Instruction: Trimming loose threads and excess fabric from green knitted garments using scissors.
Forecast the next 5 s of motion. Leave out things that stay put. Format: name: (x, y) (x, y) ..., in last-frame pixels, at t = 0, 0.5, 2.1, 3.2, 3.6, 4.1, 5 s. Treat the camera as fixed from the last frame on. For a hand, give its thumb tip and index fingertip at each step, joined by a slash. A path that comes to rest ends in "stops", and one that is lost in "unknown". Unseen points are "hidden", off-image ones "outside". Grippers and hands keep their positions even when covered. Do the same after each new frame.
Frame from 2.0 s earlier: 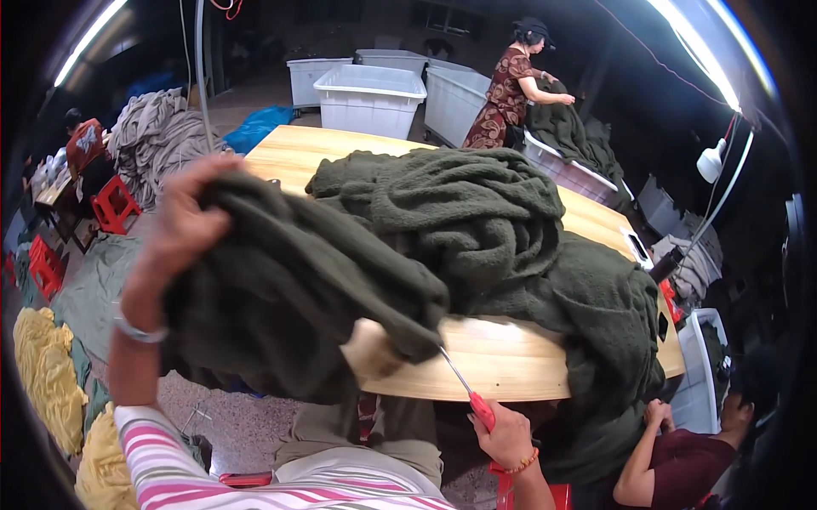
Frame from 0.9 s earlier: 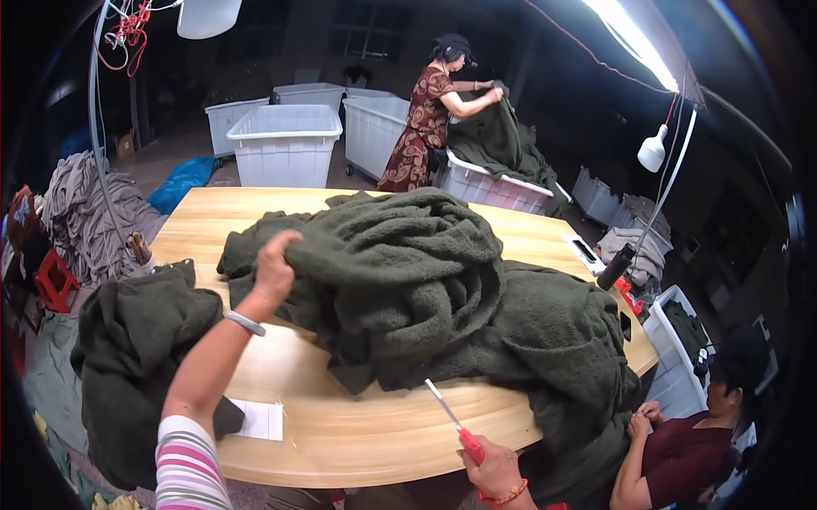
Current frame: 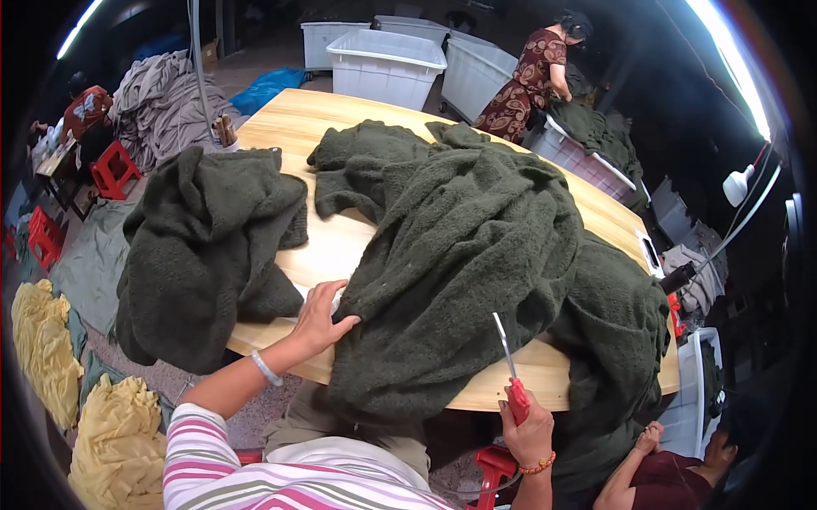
red-handled trimming tool: (514, 382) (469, 361) (433, 370) (394, 406) (401, 411) (444, 389) (481, 388)
left hand: (355, 319)/(345, 282) (417, 279)/(413, 275) (370, 310)/(363, 310) (348, 325)/(351, 324) (350, 327)/(353, 329) (365, 281)/(359, 258) (423, 267)/(418, 257)
right hand: (503, 405)/(513, 389) (471, 386)/(479, 371) (437, 398)/(443, 385) (414, 422)/(419, 409) (421, 431)/(425, 419) (447, 412)/(452, 398) (478, 411)/(487, 399)

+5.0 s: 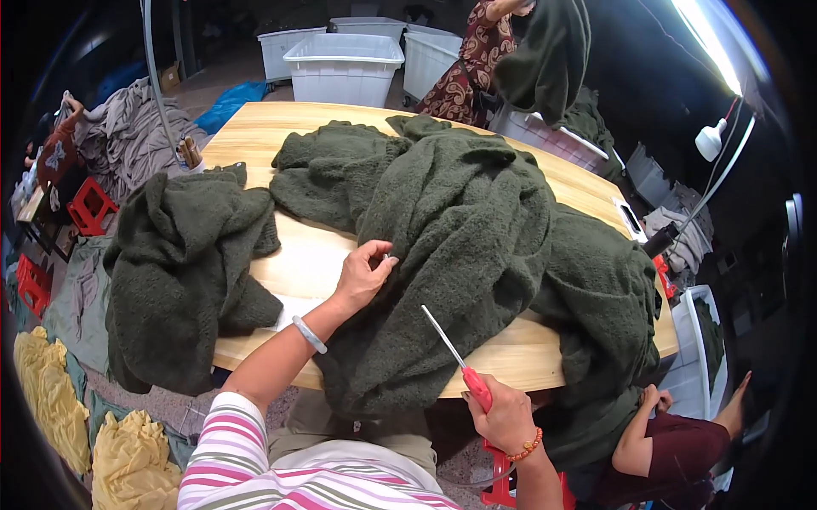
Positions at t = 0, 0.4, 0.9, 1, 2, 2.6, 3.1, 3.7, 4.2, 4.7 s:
red-handled trimming tool: (467, 372) (445, 352) (438, 365) (432, 367) (424, 372) (416, 378) (414, 381) (417, 381) (414, 395) (409, 406)
left hand: (394, 259)/(389, 250) (387, 266)/(391, 262) (366, 309)/(361, 296) (370, 313)/(365, 301) (335, 318)/(335, 297) (343, 346)/(344, 334) (354, 345)/(353, 337) (357, 338)/(354, 332) (350, 335)/(354, 329) (339, 356)/(341, 342)
right hand: (468, 396)/(475, 383) (454, 379)/(462, 367) (445, 390)/(451, 377) (441, 390)/(446, 379) (434, 394)/(439, 382) (428, 399)/(432, 388) (425, 401)/(429, 389) (429, 403)/(433, 390) (427, 414)/(432, 404) (428, 425)/(434, 416)

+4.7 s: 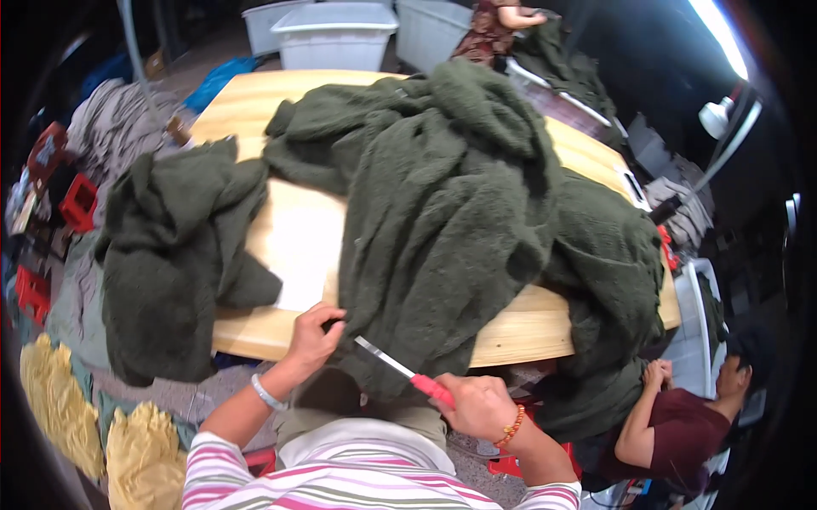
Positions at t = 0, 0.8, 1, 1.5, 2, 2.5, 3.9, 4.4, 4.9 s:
red-handled trimming tool: (419, 380) (473, 384) (497, 356) (548, 290) (588, 223) (560, 188) (533, 211) (512, 228) (472, 202)
dark green knitted cardigan: (434, 255) (445, 271) (423, 323) (571, 225) (605, 251) stops
dark green knitted cardigan: (485, 105) (485, 105) (485, 105) (485, 105) (485, 105) (483, 124) (438, 131) (422, 190) (387, 205)
left hand: (342, 331)/(344, 316) (362, 405)/(385, 374) outside/(303, 492) (425, 402)/(468, 357) (462, 206)/(488, 165) (473, 229)/(476, 222) (439, 152)/(433, 115) (420, 209)/(430, 200) (382, 300)/(388, 287)
right hand: (439, 399)/(445, 389) (479, 407)/(488, 396) (426, 403)/(418, 374) (630, 280)/(652, 248) (586, 247)/(591, 222) (558, 206)/(558, 189) (538, 238)/(537, 210) (532, 250)/(520, 230) (489, 224)/(483, 203)

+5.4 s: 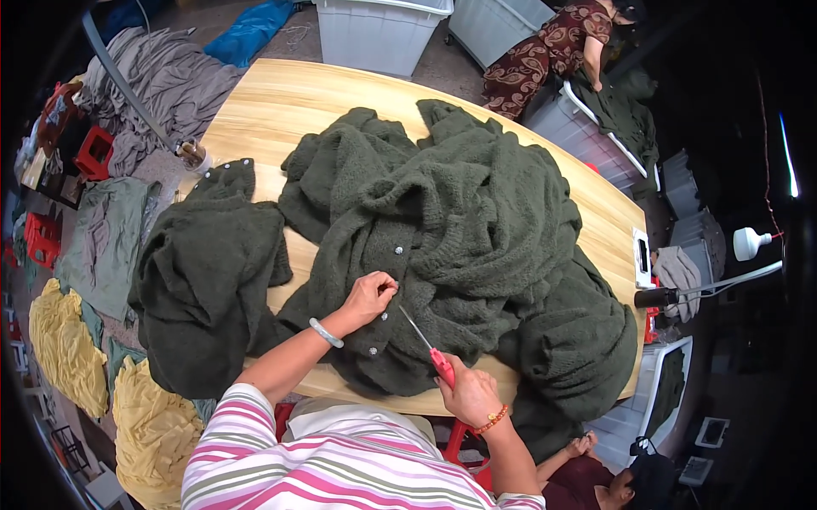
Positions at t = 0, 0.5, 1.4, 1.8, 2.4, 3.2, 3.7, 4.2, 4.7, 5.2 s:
red-handled trimming tool: (435, 354) (446, 327) (424, 365) (419, 373) (445, 367) (415, 364) (382, 376) (398, 354) (411, 345) (406, 344)
dark green knitted cardigan: (383, 300) (397, 299) (391, 301) (387, 305) (363, 286) (367, 292) (368, 284) stops
left hand: (392, 288)/(391, 286) (399, 248)/(399, 245) (368, 305)/(368, 300) (357, 328)/(353, 303) (204, 167)/(199, 155) (319, 294)/(319, 295) (307, 304)/(312, 299) (337, 291)/(330, 273) (342, 292)/(338, 271) (334, 278)/(335, 267)
right hand: (441, 382)/(445, 356) (448, 354)/(452, 330) (436, 387)/(436, 368) (434, 393)/(431, 375) (454, 388)/(451, 367) (425, 387)/(422, 363) (400, 397)/(394, 375) (410, 376)/(408, 356) (420, 368)/(421, 348) (415, 367)/(416, 347)

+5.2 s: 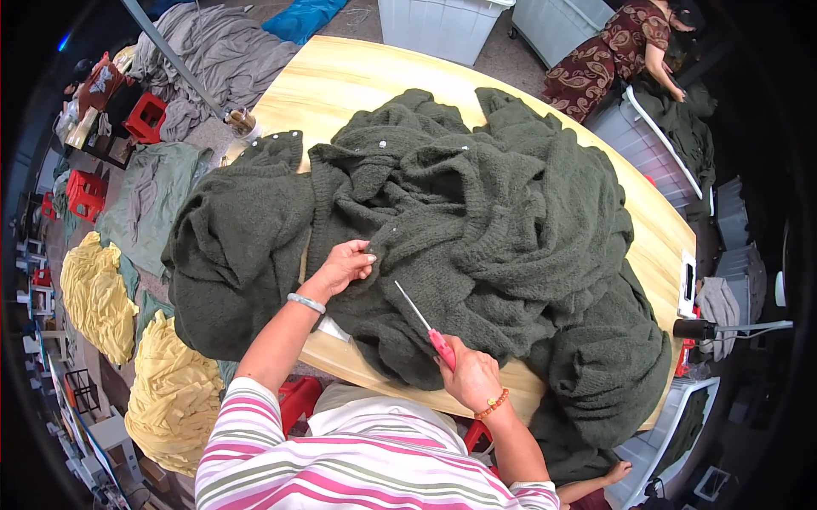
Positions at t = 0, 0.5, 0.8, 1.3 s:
left hand: (372, 257)/(376, 246) (371, 274)/(375, 273) (379, 278)/(382, 281) (398, 253)/(396, 238)

